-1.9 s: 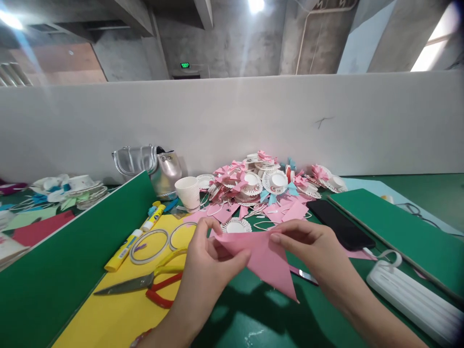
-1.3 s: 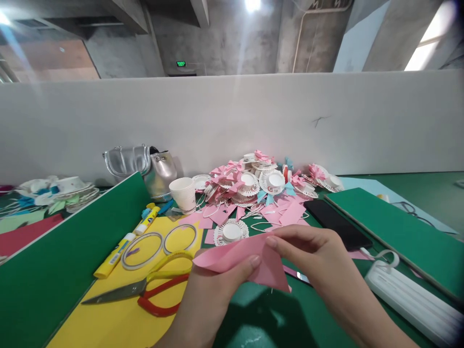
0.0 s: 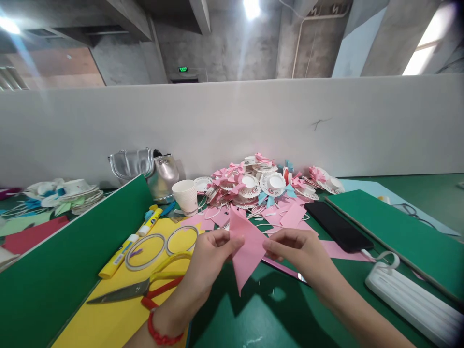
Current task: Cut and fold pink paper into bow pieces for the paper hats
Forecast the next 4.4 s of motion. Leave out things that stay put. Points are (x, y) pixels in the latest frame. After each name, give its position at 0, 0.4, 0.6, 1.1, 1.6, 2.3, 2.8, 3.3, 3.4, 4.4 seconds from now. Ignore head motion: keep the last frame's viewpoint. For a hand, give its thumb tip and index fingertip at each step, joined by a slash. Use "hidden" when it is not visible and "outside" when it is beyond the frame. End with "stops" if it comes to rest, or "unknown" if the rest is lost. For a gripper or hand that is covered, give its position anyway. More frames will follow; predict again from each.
pink paper square: (247, 246) (250, 279) (248, 279) (245, 282) (245, 281) (233, 282) (253, 258) (260, 248) (262, 246) (251, 255)
left hand: (248, 236)/(245, 243) (257, 256)/(254, 257) (246, 241)/(244, 251) (244, 238)/(242, 243) (239, 230)/(238, 239) (226, 226)/(233, 231) (245, 246)/(246, 258) (252, 253)/(248, 265) (252, 255)/(247, 254) (241, 250)/(248, 259)
right hand: (263, 241)/(266, 251) (266, 268)/(270, 279) (262, 271)/(266, 284) (263, 274)/(267, 288) (264, 275)/(266, 280) (249, 287)/(254, 301) (267, 263)/(268, 273) (276, 256)/(275, 261) (278, 255)/(278, 258) (274, 249)/(271, 259)

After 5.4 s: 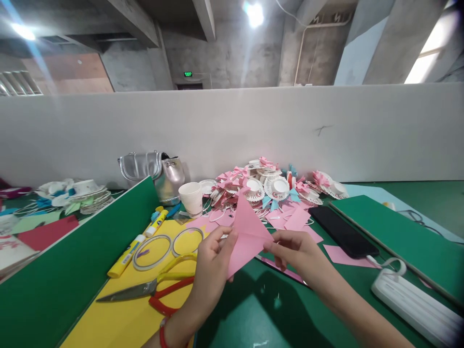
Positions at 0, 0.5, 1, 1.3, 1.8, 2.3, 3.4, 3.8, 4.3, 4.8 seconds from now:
pink paper square: (247, 235) (245, 251) (250, 282) (258, 297) (259, 298) (260, 296) (260, 285) (263, 267) (254, 267) (257, 272)
left hand: (240, 231)/(240, 238) (255, 245)/(253, 249) (252, 273)/(239, 291) (253, 309)/(251, 315) (255, 328)/(253, 295) (262, 329)/(247, 275) unknown
right hand: (261, 242)/(265, 255) (264, 243)/(266, 260) (270, 273)/(278, 287) (277, 290)/(279, 306) (276, 288)/(281, 304) (276, 285)/(280, 301) (278, 275)/(284, 291) (271, 270)/(278, 288) (279, 261)/(287, 273) (285, 285)/(268, 275)

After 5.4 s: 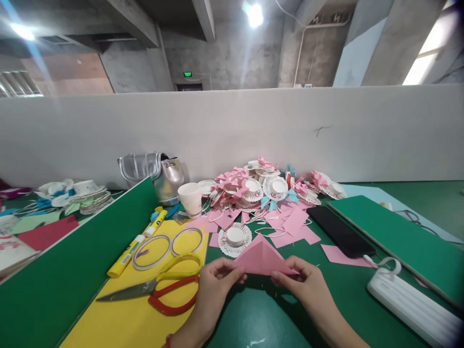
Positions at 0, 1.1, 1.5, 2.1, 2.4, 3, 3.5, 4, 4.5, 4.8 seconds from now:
pink paper square: (260, 260) (270, 279) (275, 291) (269, 291) (272, 305) (287, 282) (291, 292) (266, 305) (253, 266) (254, 268)
left hand: (247, 267)/(243, 274) (249, 266)/(251, 266) (246, 286)/(255, 297) (263, 281)/(259, 290) (269, 287)/(263, 301) (267, 291)/(259, 301) (254, 279)/(256, 286) (263, 281)/(258, 294) (267, 288)/(245, 242) (274, 296)/(248, 242)
right hand: (271, 273)/(281, 279) (286, 266)/(284, 266) (300, 269)/(294, 284) (276, 268)/(273, 253) (266, 277)/(267, 281) (295, 241)/(291, 244) (295, 243)/(293, 248) (295, 242)/(292, 247) (267, 274)/(275, 294) (263, 284)/(269, 302)

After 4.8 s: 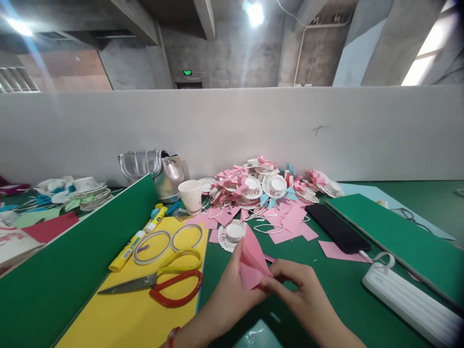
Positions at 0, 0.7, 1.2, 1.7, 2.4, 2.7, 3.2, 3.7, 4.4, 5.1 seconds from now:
pink paper square: (252, 261) (251, 253) (261, 255) (261, 250) (261, 251) (272, 272) (271, 278) (272, 280) (251, 265) (256, 256)
left hand: (272, 287)/(247, 237) (245, 249)/(246, 250) (246, 257)/(242, 226) (255, 260)/(252, 262) (249, 251)/(230, 251) (260, 269)/(241, 249) (270, 274)/(268, 270) (271, 283)/(269, 278) (251, 252)/(249, 269) (249, 254)/(248, 266)
right hand: (261, 275)/(267, 293) (276, 255)/(285, 258) (283, 266)/(271, 259) (272, 260)/(280, 276) (271, 263)/(282, 257) (273, 261)/(277, 267) (272, 262)/(279, 278) (273, 261)/(273, 273) (266, 264)/(270, 278) (269, 258)/(271, 274)

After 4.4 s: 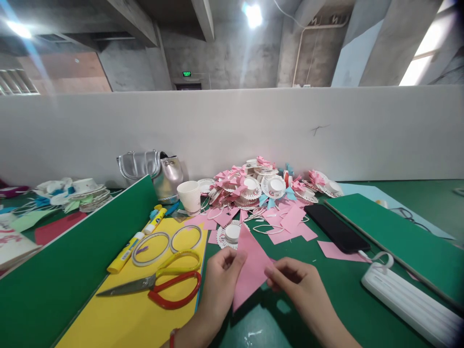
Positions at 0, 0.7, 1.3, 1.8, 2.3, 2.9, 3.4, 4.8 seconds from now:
pink paper square: (249, 266) (254, 257) (264, 250) (244, 283) (238, 291) (246, 273) (256, 260) (257, 265)
left hand: (250, 253)/(248, 270) (248, 255)/(247, 268) (251, 261)/(239, 288) (249, 252)/(248, 264) (238, 240)/(240, 248) (242, 247)/(242, 250) (249, 257)/(247, 263) (255, 269)/(258, 260)
right hand: (265, 265)/(269, 279) (268, 259)/(270, 275) (276, 252)/(278, 266) (259, 275)/(266, 292) (251, 286)/(260, 302) (258, 274)/(266, 292) (267, 264)/(272, 280) (271, 265)/(269, 260)

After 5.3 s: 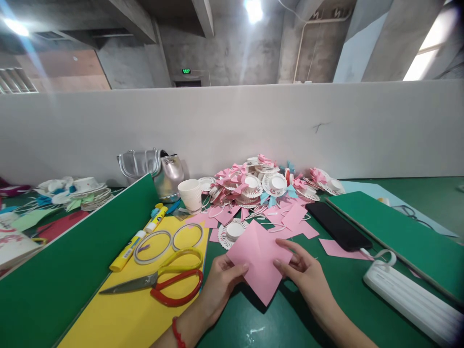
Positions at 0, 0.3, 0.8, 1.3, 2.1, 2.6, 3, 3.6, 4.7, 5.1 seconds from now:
pink paper square: (260, 260) (263, 258) (262, 254) (258, 245) (265, 240) (276, 248) (282, 253) (283, 255) (286, 261) (286, 261)
left hand: (252, 263)/(257, 259) (245, 254)/(248, 264) (250, 266)/(244, 260) (249, 261)/(245, 264) (257, 244)/(244, 249) (270, 246)/(260, 233) (271, 250)/(269, 248) (272, 250)/(271, 256) (270, 250)/(269, 258) (268, 249)/(266, 256)
right hand: (275, 258)/(276, 242) (283, 247)/(281, 246) (283, 263)/(282, 258) (274, 265)/(271, 260) (277, 254)/(292, 267) (264, 230)/(263, 218) (270, 231)/(268, 229) (273, 232)/(268, 229) (271, 233)/(269, 234) (270, 232)/(268, 234)

